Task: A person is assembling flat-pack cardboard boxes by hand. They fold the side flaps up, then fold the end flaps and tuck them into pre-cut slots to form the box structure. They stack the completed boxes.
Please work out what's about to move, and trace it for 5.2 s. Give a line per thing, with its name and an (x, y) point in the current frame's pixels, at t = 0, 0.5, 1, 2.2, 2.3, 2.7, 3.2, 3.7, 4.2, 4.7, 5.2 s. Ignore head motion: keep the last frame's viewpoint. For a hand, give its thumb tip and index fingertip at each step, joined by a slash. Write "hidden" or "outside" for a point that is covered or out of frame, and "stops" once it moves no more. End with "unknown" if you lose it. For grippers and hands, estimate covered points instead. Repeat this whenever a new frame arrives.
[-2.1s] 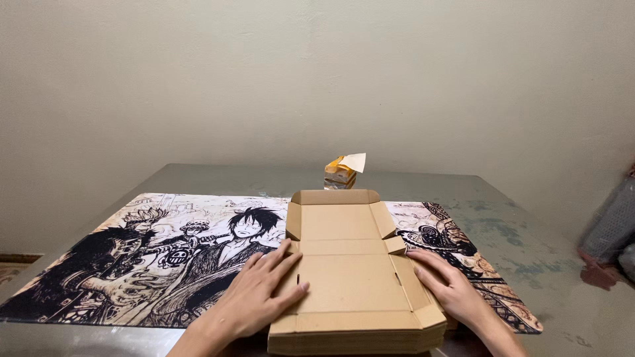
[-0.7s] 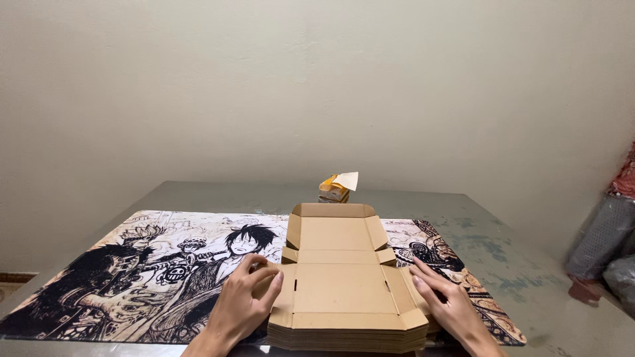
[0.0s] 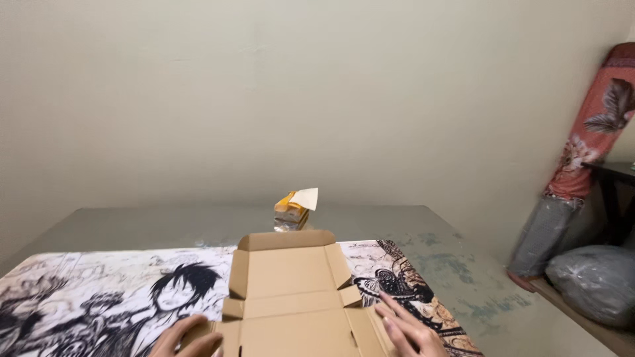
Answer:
left hand: (216, 356)/(223, 340) (257, 311)/(260, 298) (256, 307)/(261, 294) (257, 310)/(260, 290) (257, 311)/(260, 291) (254, 312)/(254, 282) (255, 310)/(257, 283) (259, 312)/(258, 283) (270, 326)/(259, 284) (255, 307)/(255, 283) (252, 310)/(241, 277)
right hand: (387, 324)/(374, 307) (400, 288)/(388, 276) (398, 285)/(387, 276) (398, 289)/(389, 277) (399, 290)/(388, 276) (399, 292)/(391, 271) (402, 293)/(392, 272) (393, 296)/(385, 270) (397, 295)/(396, 271) (401, 297)/(400, 278) (399, 295)/(392, 271)

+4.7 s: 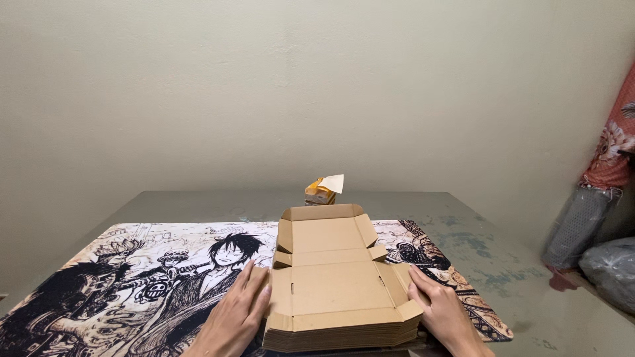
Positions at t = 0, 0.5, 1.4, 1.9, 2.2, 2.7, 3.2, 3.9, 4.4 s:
stack of flat cardboard box blanks: (332, 265) (332, 265) (332, 265) (332, 265) (332, 265) (332, 265) (329, 264) (323, 254) (324, 253)
left hand: (269, 294)/(268, 272) (266, 298)/(254, 266) (267, 298)/(266, 271) (270, 298)/(270, 271) (271, 294)/(270, 269) (300, 318)/(298, 285) (326, 354)/(324, 304) (309, 328)/(316, 289) outside/(353, 319)
right hand: (410, 292)/(409, 273) (409, 289)/(402, 266) (402, 284)/(391, 269) (402, 287)/(390, 270) (401, 287)/(391, 268) (405, 282)/(391, 267) (400, 293)/(388, 272) (392, 298)/(373, 287) (389, 307)/(373, 284)

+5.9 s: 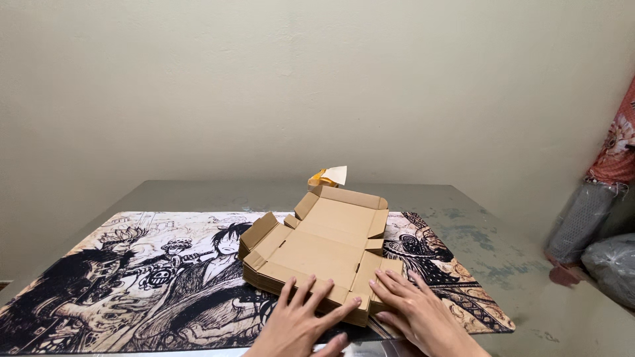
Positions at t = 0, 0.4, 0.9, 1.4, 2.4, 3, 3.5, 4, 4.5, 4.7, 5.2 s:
left hand: (348, 341)/(360, 304) (277, 283)/(279, 267) (291, 293)/(294, 272) (296, 299)/(293, 277) (287, 305)/(299, 280) (282, 299)/(299, 285) (286, 314)/(307, 287) (270, 280)/(269, 251) (268, 275)/(262, 250) (268, 268)/(269, 268) (287, 275)/(277, 251)
right hand: (378, 320)/(369, 286) (400, 307)/(387, 273) (400, 287)/(391, 260) (378, 313)/(377, 280) (372, 313)/(376, 287) (370, 315)/(376, 285) (378, 306)/(379, 278) (376, 308)/(378, 276) (364, 312)/(367, 275) (362, 314)/(359, 273) (384, 290)/(370, 270)

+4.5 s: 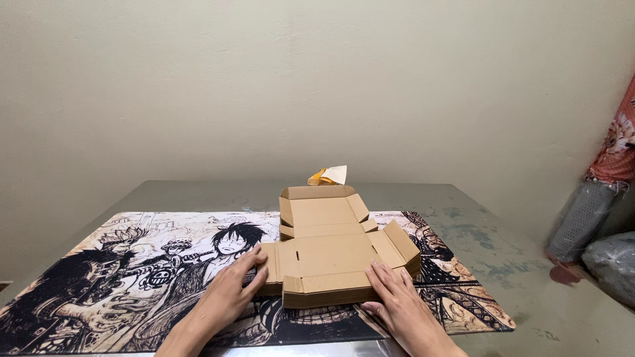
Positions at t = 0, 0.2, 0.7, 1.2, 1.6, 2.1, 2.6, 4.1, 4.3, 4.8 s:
stack of flat cardboard box blanks: (331, 238) (332, 238) (328, 240) (338, 248) (314, 246) stops
left hand: (269, 275)/(262, 250) (269, 268)/(269, 267) (287, 274)/(277, 250) (346, 315)/(317, 291) (354, 323)/(327, 295) (341, 323)/(345, 292) (346, 319)/(347, 290) (339, 312)/(346, 294) (342, 315)/(347, 296) (340, 317)/(346, 295)
right hand: (365, 310)/(367, 274) (362, 312)/(359, 272) (385, 289)/(371, 269) (389, 282)/(402, 257) (363, 259)/(359, 239) (370, 252)/(368, 236) (370, 251)/(375, 233) (375, 255)/(378, 232) (376, 258)/(371, 232) (364, 289)/(360, 268)

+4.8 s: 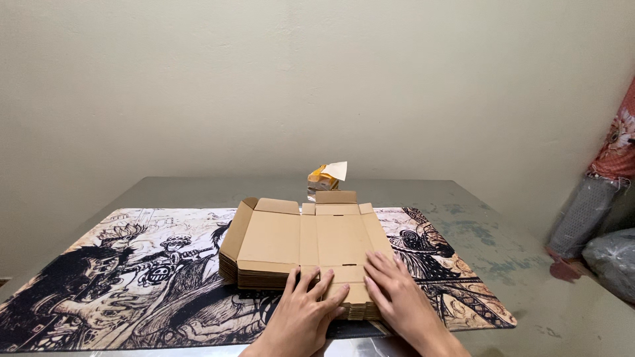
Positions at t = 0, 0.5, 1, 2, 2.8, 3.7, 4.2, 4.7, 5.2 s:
left hand: (341, 316)/(347, 294) (344, 312)/(346, 280) (343, 311)/(348, 282) (344, 310)/(348, 284) (343, 310)/(347, 285) (299, 331)/(306, 310) (308, 335)/(318, 311) (345, 316)/(353, 289) (342, 311)/(348, 285)
right hand: (365, 288)/(361, 266) (371, 292)/(360, 269) (368, 296)/(367, 290) (370, 290)/(365, 272) (370, 290)/(365, 272) (333, 323)/(331, 303) (348, 330)/(343, 309) (375, 299)/(370, 278) (368, 291)/(363, 274)

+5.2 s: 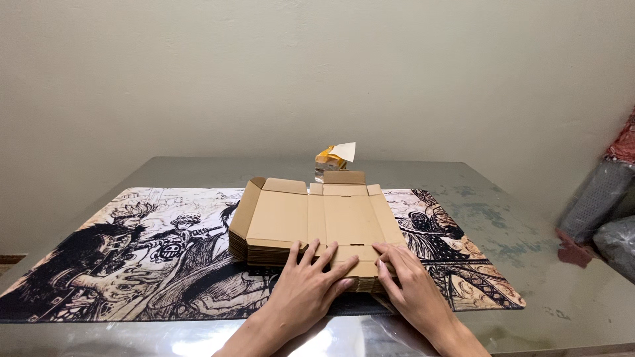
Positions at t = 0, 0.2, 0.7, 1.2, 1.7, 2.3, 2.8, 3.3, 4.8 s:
stack of flat cardboard box blanks: (324, 220) (324, 220) (324, 220) (324, 220) (324, 220) (324, 220) (324, 220) (326, 224) (342, 226)
left hand: (352, 289)/(359, 264) (352, 288)/(358, 265) (352, 291)/(359, 264) (356, 288)/(363, 260) (359, 290)/(363, 267) (344, 287)/(367, 266) (355, 296)/(366, 268) (358, 297)/(369, 265) (363, 305)/(378, 278)
right hand: (379, 270)/(374, 254) (380, 271)/(374, 254) (376, 270)/(373, 253) (372, 273)/(370, 254) (374, 271)/(372, 250) (377, 271)/(377, 269) (363, 297)/(370, 266) (377, 292)/(372, 263) (385, 274)/(374, 249)

